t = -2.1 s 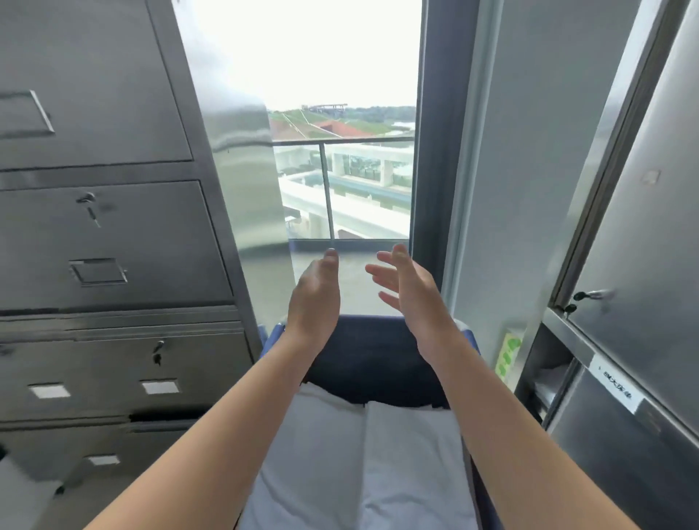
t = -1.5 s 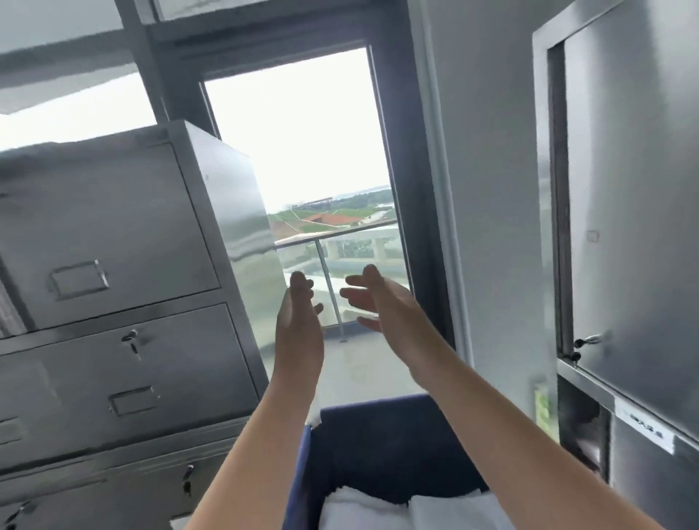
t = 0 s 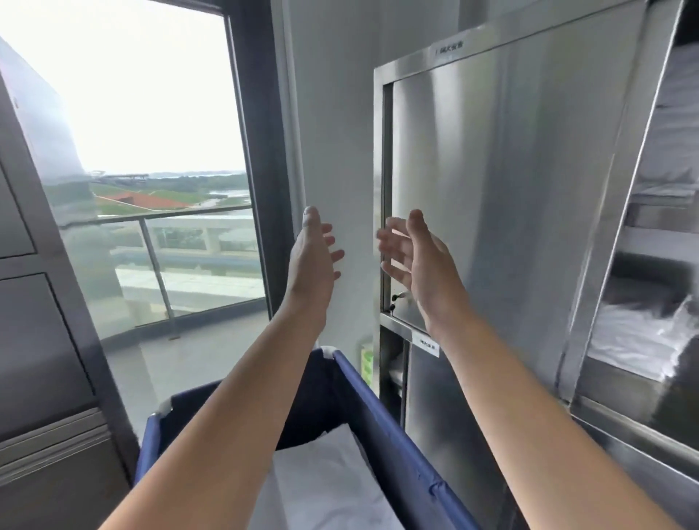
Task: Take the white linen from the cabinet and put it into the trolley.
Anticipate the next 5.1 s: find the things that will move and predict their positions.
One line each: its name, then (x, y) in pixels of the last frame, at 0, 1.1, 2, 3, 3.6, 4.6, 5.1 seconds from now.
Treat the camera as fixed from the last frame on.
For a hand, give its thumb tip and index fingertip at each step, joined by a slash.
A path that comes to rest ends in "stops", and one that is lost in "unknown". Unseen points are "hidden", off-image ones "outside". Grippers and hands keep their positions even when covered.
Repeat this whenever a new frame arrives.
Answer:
left hand: (309, 207)/(337, 221) outside unknown

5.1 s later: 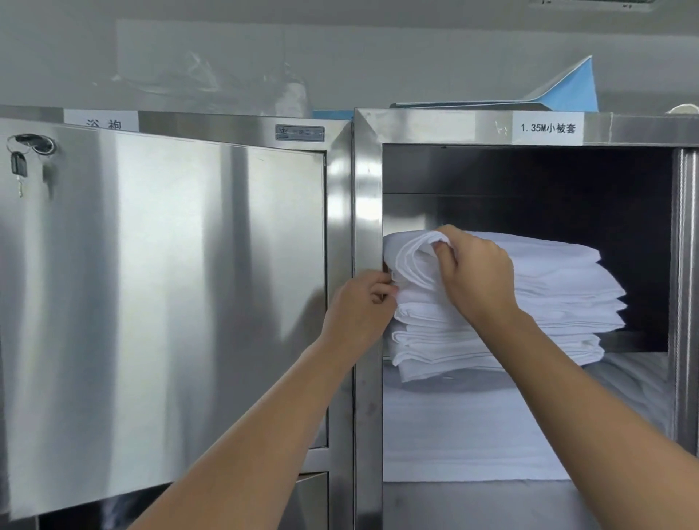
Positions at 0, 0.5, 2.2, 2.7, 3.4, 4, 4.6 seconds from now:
folded white linen: (497, 251) (489, 253) (507, 267) (496, 288) (495, 323) (491, 349) (490, 354)
left hand: (390, 294)/(395, 278) (382, 265)/(396, 283) (437, 231)/(456, 248) (438, 255)/(435, 256) (441, 237)/(459, 248) (431, 260)/(431, 274) (426, 260)/(417, 279)
right hand: (442, 238)/(437, 243) (422, 285)/(425, 256) (540, 304)/(522, 264) (556, 278)/(540, 270) (587, 264)/(613, 285) (587, 257)/(599, 278) (581, 257)/(585, 286)

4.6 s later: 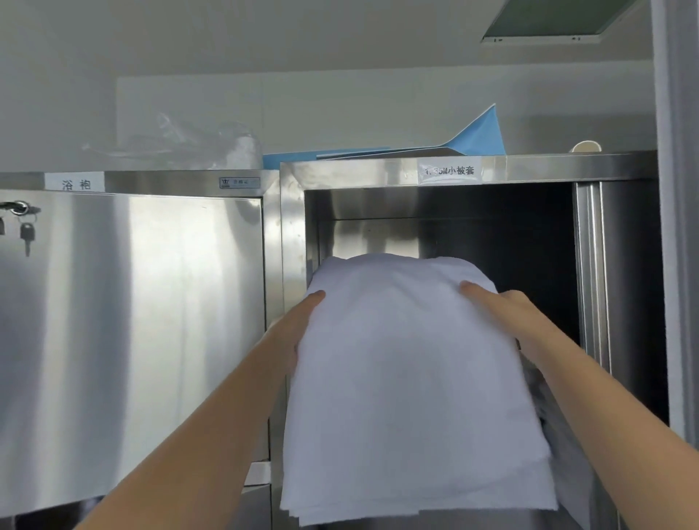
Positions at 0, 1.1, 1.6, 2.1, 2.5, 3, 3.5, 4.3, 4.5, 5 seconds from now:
folded white linen: (410, 372) (401, 399) (378, 377) (658, 511) hidden hidden hidden hidden hidden hidden
left hand: (331, 291)/(333, 306) (301, 285)/(279, 322) (280, 241)/(250, 283) (436, 224)/(409, 282) outside unknown
right hand: (463, 285)/(477, 310) (486, 283)/(518, 321) (518, 242)/(535, 300) unknown

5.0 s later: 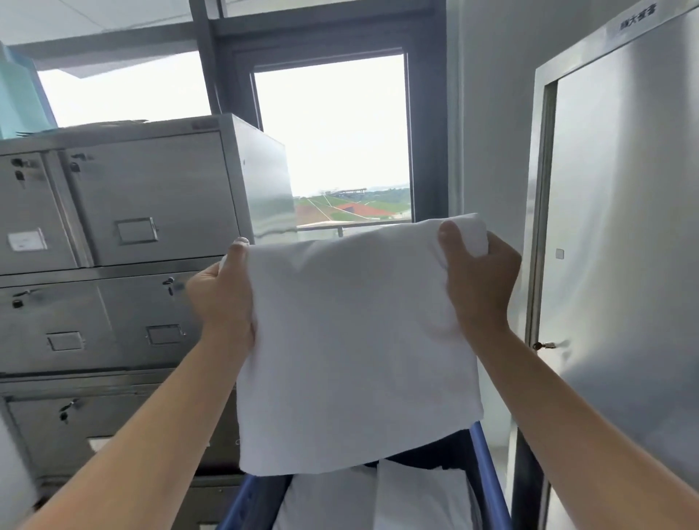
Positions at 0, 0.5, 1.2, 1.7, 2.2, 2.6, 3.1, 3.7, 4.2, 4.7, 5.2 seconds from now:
folded white linen: (358, 344) (342, 340) (363, 410) (383, 481) outside outside outside outside outside outside outside
left hand: (248, 241)/(233, 283) (268, 264)/(249, 293) (308, 352)/(293, 377) (333, 429)/(315, 457) (356, 489)/(338, 516) outside outside outside outside outside (381, 493)/(379, 501)
right hand: (447, 223)/(454, 260) (408, 250)/(418, 277) (417, 346)/(425, 369) (431, 431)/(436, 447) (452, 505)/(459, 524) outside outside outside (439, 517)/outside (444, 521)/outside (447, 513)/(454, 523)

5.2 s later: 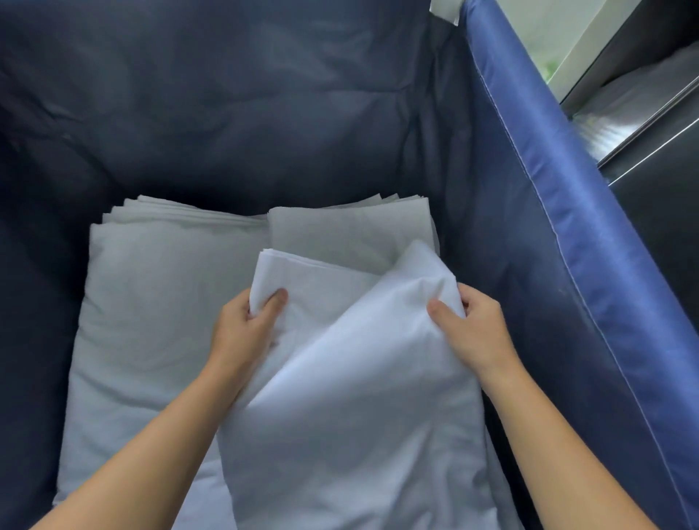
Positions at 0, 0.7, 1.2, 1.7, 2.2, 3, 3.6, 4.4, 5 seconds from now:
folded white linen: (355, 393) (362, 338) (359, 349) (356, 387) (364, 459) (357, 369) stops
left hand: (281, 291)/(280, 304) (291, 268)/(278, 273) (272, 270)/(264, 279) (290, 356)/(276, 368) (304, 433)/(286, 434) (334, 476)/(290, 431) (366, 481)/(342, 422) unknown
right hand: (430, 302)/(440, 314) (423, 280)/(431, 279) (417, 267)/(427, 279) (428, 355)/(441, 379) (459, 409)/(485, 458) (413, 474)/(449, 415) (395, 469)/(426, 411) unknown

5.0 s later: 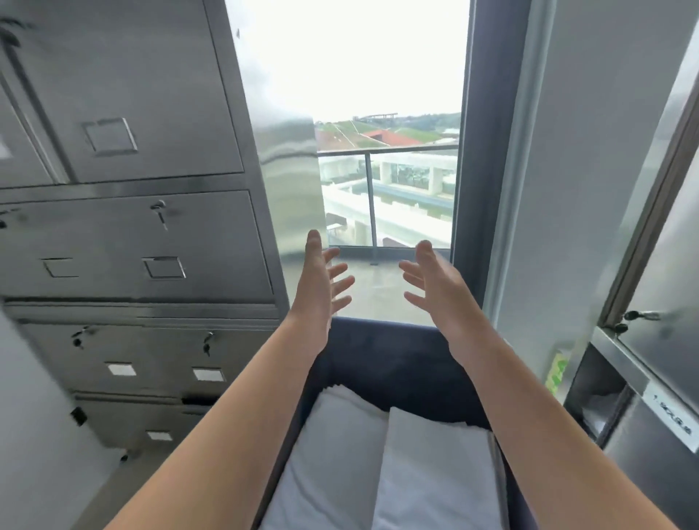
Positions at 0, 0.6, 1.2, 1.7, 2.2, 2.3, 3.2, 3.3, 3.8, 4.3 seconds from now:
left hand: (314, 232)/(343, 247) (218, 154)/(275, 173) (243, 180)/(305, 194) (399, 78)/(519, 115) unknown
right hand: (419, 241)/(409, 244) (335, 155)/(334, 162) (329, 188)/(342, 193) outside/(688, 142) unknown

